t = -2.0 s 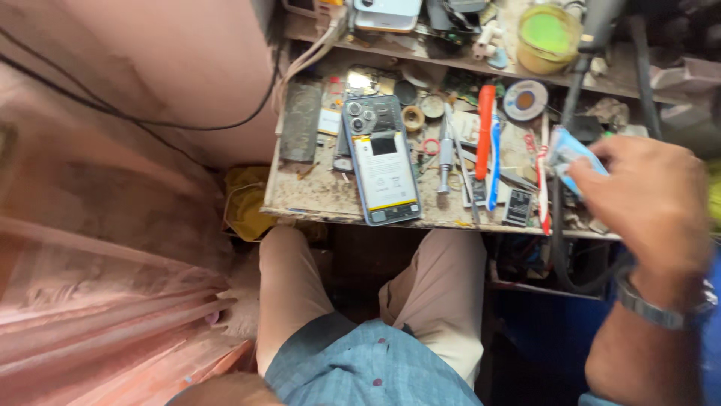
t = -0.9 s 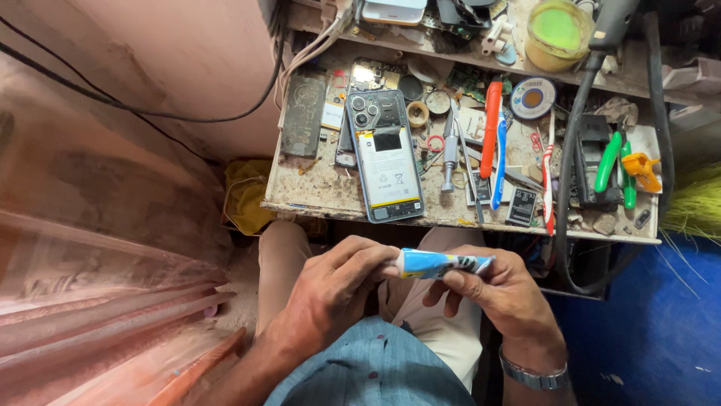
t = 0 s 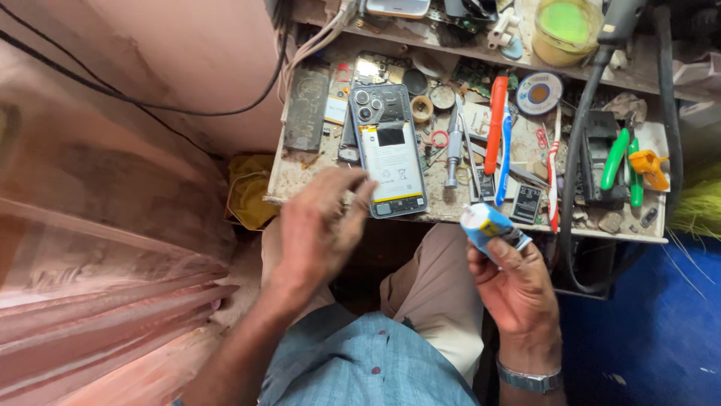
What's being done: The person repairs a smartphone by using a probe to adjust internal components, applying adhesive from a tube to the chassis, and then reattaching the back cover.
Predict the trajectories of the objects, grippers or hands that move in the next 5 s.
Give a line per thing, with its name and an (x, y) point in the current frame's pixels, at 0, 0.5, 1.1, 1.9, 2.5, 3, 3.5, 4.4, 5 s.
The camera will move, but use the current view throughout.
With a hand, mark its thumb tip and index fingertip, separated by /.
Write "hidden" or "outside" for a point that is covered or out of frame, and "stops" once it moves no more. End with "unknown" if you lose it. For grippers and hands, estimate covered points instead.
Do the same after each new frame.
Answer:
blue and white glue tube: (493, 230) (462, 247) (422, 299) (424, 306) (437, 307) (414, 304) (414, 309) (438, 325) (415, 333)
small white glue cap with pin: (345, 226) (317, 206) stops
left hand: (376, 193)/(370, 178) (403, 234)/(405, 214) (372, 278)/(368, 262) (353, 275)/(343, 266) (383, 299)/(389, 277) (376, 305)/(387, 277) (376, 303)/(392, 280) (327, 264)/(323, 263) (381, 310)/(386, 294)
right hand: (497, 246)/(487, 228) (456, 262)/(456, 249) (416, 318)/(415, 311) (425, 325)/(423, 316) (432, 320)/(429, 304) (424, 323)/(400, 287) (397, 331)/(394, 289) (421, 353)/(412, 306) (404, 337)/(388, 312)

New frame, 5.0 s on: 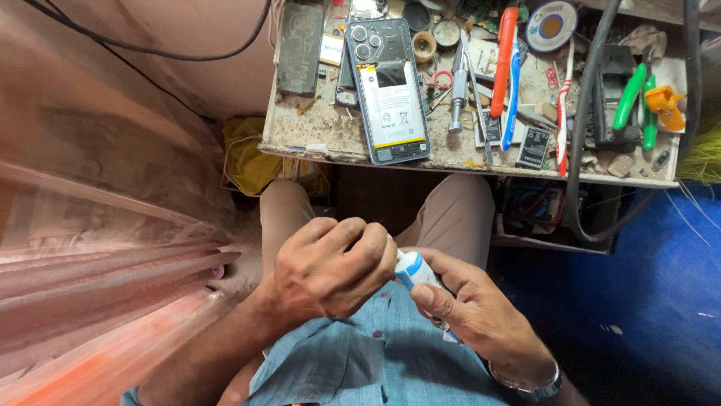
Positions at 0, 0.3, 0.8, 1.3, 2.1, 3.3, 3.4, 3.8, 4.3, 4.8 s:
blue and white glue tube: (424, 282) (428, 290) (442, 304) (446, 296) (430, 276) (419, 266) (417, 267) (414, 270) (438, 282) (502, 227)
left hand: (389, 257)/(394, 238) (389, 256)/(387, 244) (402, 291)/(407, 266) (298, 212)/(291, 207) (386, 252)/(387, 239) (381, 237)/(376, 230) (379, 234)/(376, 230) (376, 236)/(377, 237) (343, 234)/(341, 236) (374, 160)/(367, 144)
right hand: (413, 285)/(395, 264) (431, 282)/(389, 282) (472, 294)/(417, 312) (469, 290)/(403, 279) (417, 299)/(404, 252) (389, 289)/(412, 230) (387, 288)/(411, 232) (385, 287)/(407, 236) (429, 304)/(408, 257) (506, 241)/(499, 224)

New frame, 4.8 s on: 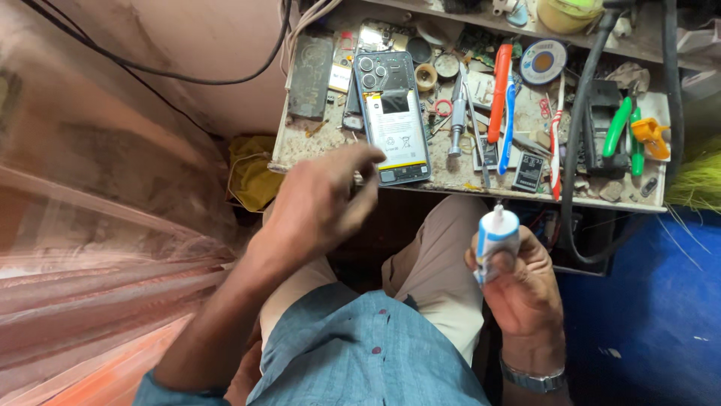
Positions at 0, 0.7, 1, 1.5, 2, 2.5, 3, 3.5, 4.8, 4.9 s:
blue and white glue tube: (497, 241) (479, 234) (484, 233) (507, 244) (448, 243) (413, 239) (406, 242) (407, 246) (414, 241) (419, 237)
blue smartphone with exposed white battery: (391, 117) (391, 117) (394, 109) (324, 184) (371, 249) (368, 253) (368, 256) (369, 256) (374, 249) (375, 248)
left hand: (377, 176)/(370, 161) (400, 128)/(350, 88) (393, 114)/(378, 101) (331, 219)/(339, 144) (328, 221)/(400, 210) (334, 231)/(394, 208) (334, 236)/(379, 200) (334, 238)/(377, 199) stops
right hand: (501, 255)/(494, 239) (494, 251)/(489, 235) (497, 249)/(496, 237) (520, 255)/(505, 234) (440, 254)/(445, 236) (401, 247)/(409, 225) (397, 247)/(405, 229) (396, 252)/(410, 237) (405, 246)/(417, 228) (409, 242)/(420, 225)

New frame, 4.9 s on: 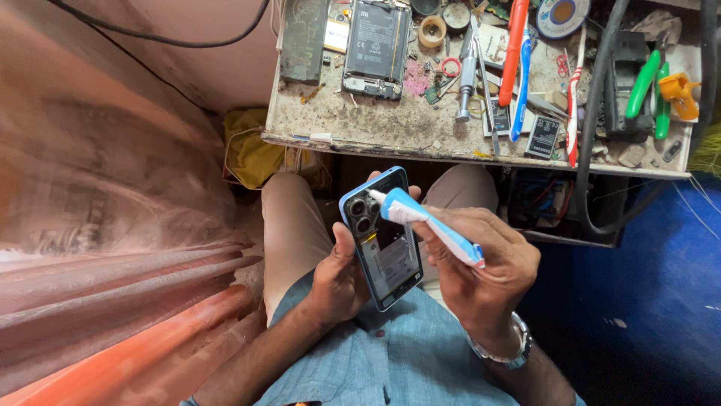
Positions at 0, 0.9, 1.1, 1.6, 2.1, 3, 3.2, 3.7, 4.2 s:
blue and white glue tube: (428, 223) (453, 208) (451, 210) (461, 204) (456, 214) (450, 235) (450, 240) (450, 257) (444, 269)
blue smartphone with exposed white battery: (382, 238) (382, 236) (383, 236) (382, 237) (375, 230) (356, 207) (350, 198) (333, 188) (329, 191)
left hand: (335, 226)/(379, 179) (334, 225)/(378, 181) (335, 225)/(380, 180) (332, 226)/(392, 184) (324, 217)/(377, 171) (299, 194)/(364, 148) (289, 189)/(355, 139) (269, 183)/(331, 133) (263, 188)/(326, 135)
right hand: (417, 228)/(430, 210) (442, 213)/(451, 201) (441, 213)/(452, 202) (451, 205)/(461, 197) (445, 213)/(457, 204) (438, 234)/(449, 227) (437, 239)/(449, 231) (440, 256)/(447, 251) (431, 272)/(440, 264)

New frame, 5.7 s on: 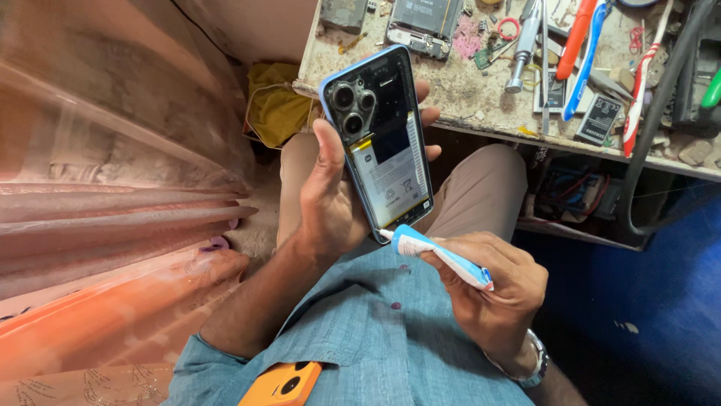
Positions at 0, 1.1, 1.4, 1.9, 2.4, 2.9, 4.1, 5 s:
blue and white glue tube: (439, 255) (444, 213) (449, 203) (461, 178) (452, 197) (436, 236) (531, 237) (690, 177)
blue smartphone with exposed white battery: (379, 143) (403, 172) (408, 180) (412, 188) (407, 182) (392, 166) (361, 155) (333, 150)
left hand: (315, 124)/(390, 82) (343, 145)/(425, 112) (349, 151)/(432, 122) (356, 158)/(422, 115) (350, 151)/(430, 121) (331, 133)/(413, 103) (280, 112)/(364, 76) (232, 116)/(336, 67)
right hand: (425, 257)/(435, 243) (430, 211)/(450, 202) (434, 199)/(455, 189) (444, 173)/(469, 158) (435, 192)/(457, 181) (422, 237)/(437, 219) (544, 244)/(540, 211) (695, 200)/(672, 199)

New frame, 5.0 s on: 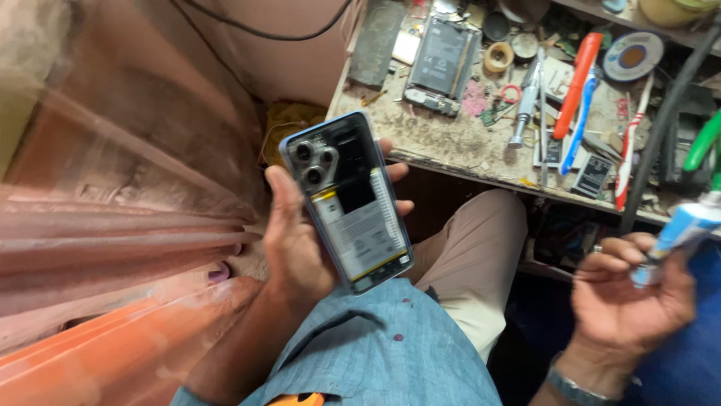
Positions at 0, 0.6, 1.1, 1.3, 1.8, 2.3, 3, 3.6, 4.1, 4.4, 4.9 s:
blue and white glue tube: (676, 237) outside (495, 165) (470, 147) (430, 125) (656, 248) (383, 150) (326, 203) (181, 316) (157, 310) (155, 303)
blue smartphone with exposed white battery: (347, 201) (127, 206) (212, 204) (259, 221) (298, 217) (91, 220) (17, 245) (4, 231) (203, 219) (278, 227) (307, 211)
left hand: (262, 170)/(353, 128) (17, 194)/(104, 131) (90, 201)/(188, 145) (148, 205)/(250, 147) (198, 192)/(300, 148) outside/(63, 183) outside outside (39, 204)/(168, 131) (150, 191)/(261, 131) (193, 171)/(301, 122)
right hand: (682, 260)/(661, 257) outside (511, 169)/(497, 158) (481, 153)/(467, 143) (443, 136)/(432, 123) (652, 237)/(652, 219) (370, 162)/(380, 123) (316, 219)/(318, 216) (240, 267)/(243, 262) (248, 259)/(250, 254) (261, 263)/(263, 258)

